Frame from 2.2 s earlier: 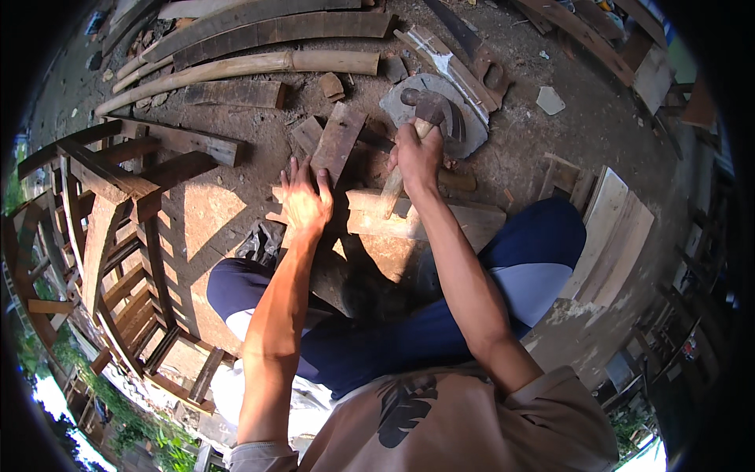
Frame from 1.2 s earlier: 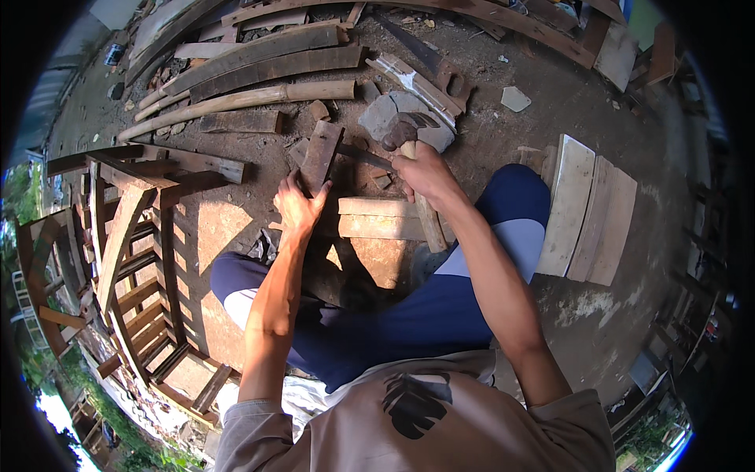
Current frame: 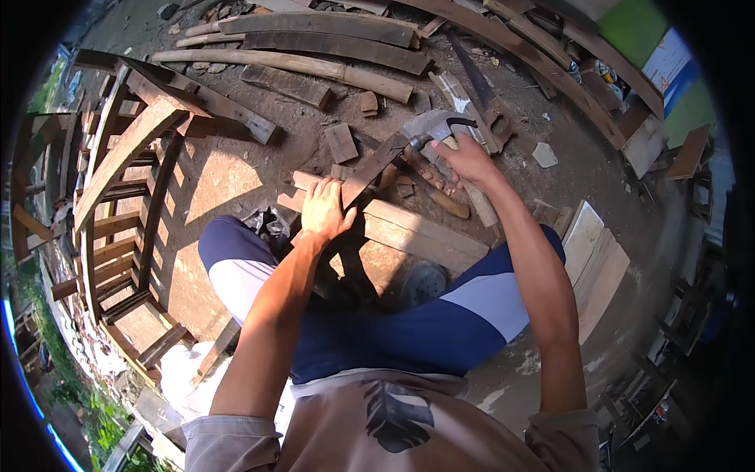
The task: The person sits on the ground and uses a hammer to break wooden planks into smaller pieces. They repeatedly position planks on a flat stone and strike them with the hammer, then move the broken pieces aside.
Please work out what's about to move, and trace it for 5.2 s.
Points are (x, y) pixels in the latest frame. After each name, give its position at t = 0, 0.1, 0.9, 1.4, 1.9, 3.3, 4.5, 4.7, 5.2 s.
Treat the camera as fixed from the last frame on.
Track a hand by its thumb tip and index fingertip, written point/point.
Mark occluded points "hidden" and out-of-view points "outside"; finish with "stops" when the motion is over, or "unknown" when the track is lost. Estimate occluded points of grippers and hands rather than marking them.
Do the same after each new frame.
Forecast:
claw hammer with wooden handle: (451, 145) (447, 140) (439, 137) (467, 117) (460, 136) (446, 155) (446, 161) (461, 156) (434, 170)
right hand: (432, 143)/(449, 140) (429, 140)/(447, 138) (424, 141)/(438, 127) (450, 124)/(460, 113) (444, 140)/(454, 129) (436, 161)/(439, 156) (433, 166)/(439, 160) (445, 160)/(451, 158) (420, 178)/(426, 176)

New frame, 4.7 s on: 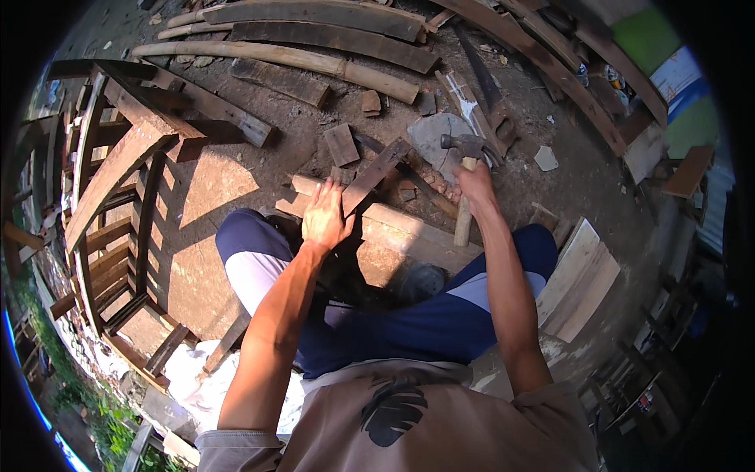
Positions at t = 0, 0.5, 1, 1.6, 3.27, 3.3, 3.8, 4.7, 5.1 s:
claw hammer with wooden handle: (468, 165) (440, 178) (466, 193) (470, 183) (431, 174) (430, 173) (419, 161) (447, 144) (440, 148)
long brown wooden plank: (360, 186) (359, 187) (359, 180) (364, 192) (376, 208) stops
left hand: (350, 216)/(340, 184) (352, 213)/(341, 183) (359, 203)/(337, 181) (368, 212)/(341, 182) (369, 233)/(359, 200) stops
right hand: (452, 169)/(457, 166) (426, 185)/(432, 183) (446, 193)/(453, 194) (451, 185)/(457, 183) (429, 196)/(441, 198) (429, 198)/(442, 198) (427, 187)/(435, 173) (445, 180)/(453, 167) (431, 183)/(435, 180)

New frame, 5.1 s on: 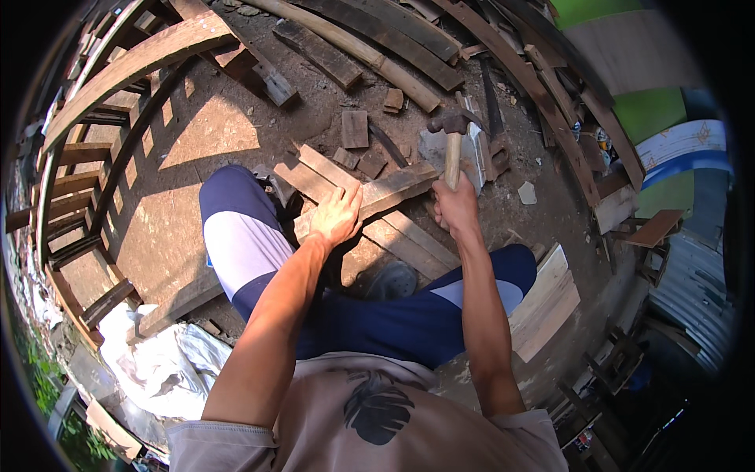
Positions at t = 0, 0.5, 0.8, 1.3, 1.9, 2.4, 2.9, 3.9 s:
claw hammer with wooden handle: (453, 153) (483, 159) (438, 152) (464, 151) (434, 167) (451, 147) (421, 138) (428, 164)
long brown wooden plank: (375, 197) (375, 198) (376, 200) (377, 197) (381, 198) (360, 205) stops
left hand: (358, 223)/(358, 187) (358, 223)/(358, 191) (360, 224)/(361, 190) (356, 221)/(361, 188) (358, 217)/(366, 191) (366, 221)/(325, 201) stops
right hand: (437, 182)/(440, 181) (456, 179)/(458, 180) (425, 183)/(429, 183) (441, 178)/(446, 180) (427, 195)/(441, 187) (445, 179)/(458, 168) (424, 175)/(434, 161) (436, 193)/(446, 184)

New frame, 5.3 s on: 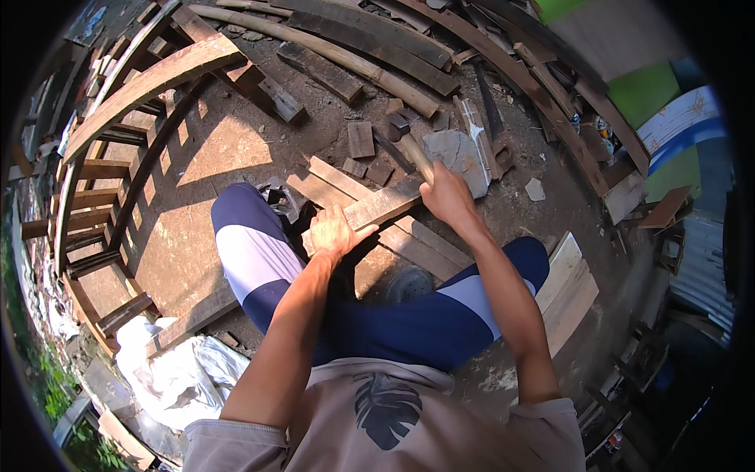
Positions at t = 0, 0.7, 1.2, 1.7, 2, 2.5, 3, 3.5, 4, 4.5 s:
claw hammer with wooden handle: (415, 153) (436, 147) (438, 140) (433, 162) (483, 162) (504, 173) (494, 178) (471, 181) (492, 177) (475, 176)
long brown wooden plank: (365, 212) (367, 212) (367, 214) (369, 212) (369, 221) (376, 232) (384, 239) (376, 224) stops
left hand: (375, 229)/(336, 213) (378, 230)/(340, 212) (377, 230)/(339, 214) (378, 228)/(341, 212) (376, 236)/(340, 213) (373, 249)/(353, 227) (378, 260)/(361, 238) (377, 242)/(343, 227) stops
right hand: (428, 186)/(435, 175) (443, 177)/(453, 168) (438, 171)/(450, 162) (445, 183)/(452, 176) (475, 192)/(477, 188) (490, 197)/(492, 198) (483, 203)/(485, 206) (465, 210)/(473, 203) (477, 199)/(482, 194) (466, 210)/(472, 201)

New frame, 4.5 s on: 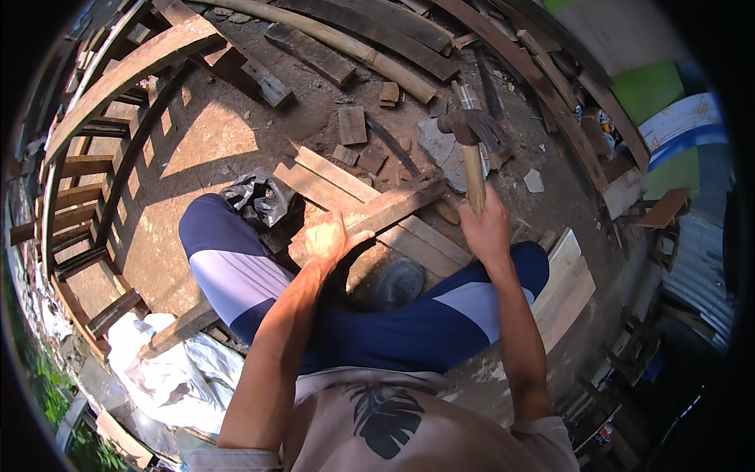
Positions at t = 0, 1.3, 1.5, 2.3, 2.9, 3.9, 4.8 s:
claw hammer with wooden handle: (473, 168) (443, 178) (446, 173) (462, 182) (467, 162) (473, 148) (489, 182)
long brown wooden plank: (367, 217) (350, 198) (350, 196) (355, 195) (352, 195) (355, 196) (358, 208)
left hand: (370, 235)/(336, 219) (353, 214)/(314, 211) (351, 211)/(313, 208) (354, 211)/(315, 208) (352, 212)/(313, 206) (355, 214)/(318, 209) (359, 226)/(327, 215)
right hand: (464, 203)/(470, 194) (437, 207)/(444, 199) (439, 199)/(446, 193) (436, 187)/(438, 200) (444, 182)/(448, 194) (447, 164)/(449, 174) (462, 201)/(466, 212)

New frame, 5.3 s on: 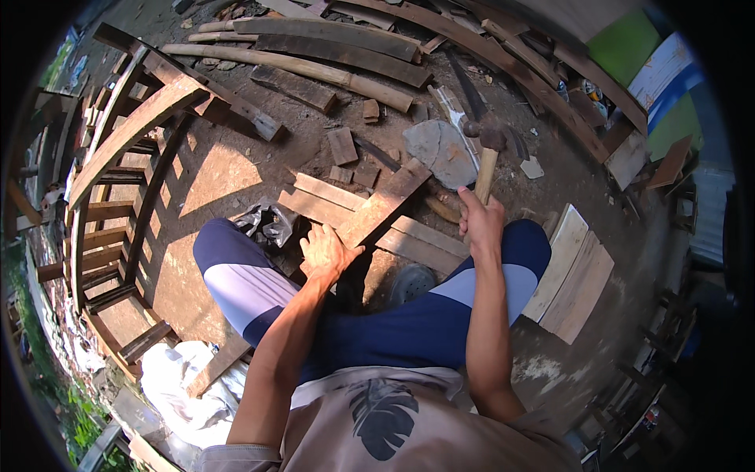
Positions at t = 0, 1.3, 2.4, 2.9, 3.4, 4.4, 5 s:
claw hammer with wooden handle: (486, 169) (471, 173) (392, 153) (407, 151) (413, 158) (409, 163) (407, 157)
long brown wooden plank: (360, 224) (350, 218) (344, 220) (324, 208) (348, 216) (358, 211) (379, 189)
left hand: (362, 249)/(325, 231) (359, 241)/(320, 227) (328, 217)/(315, 231) (274, 274)/(293, 250) (322, 227)/(309, 229) (357, 220)/(327, 215) (388, 205)/(366, 177)
right hand: (463, 186)/(466, 197) (452, 193)/(452, 201) (409, 147)/(425, 153) (419, 153)/(435, 164) (429, 180)/(426, 153) (420, 175)/(417, 157) (418, 174)/(420, 158)

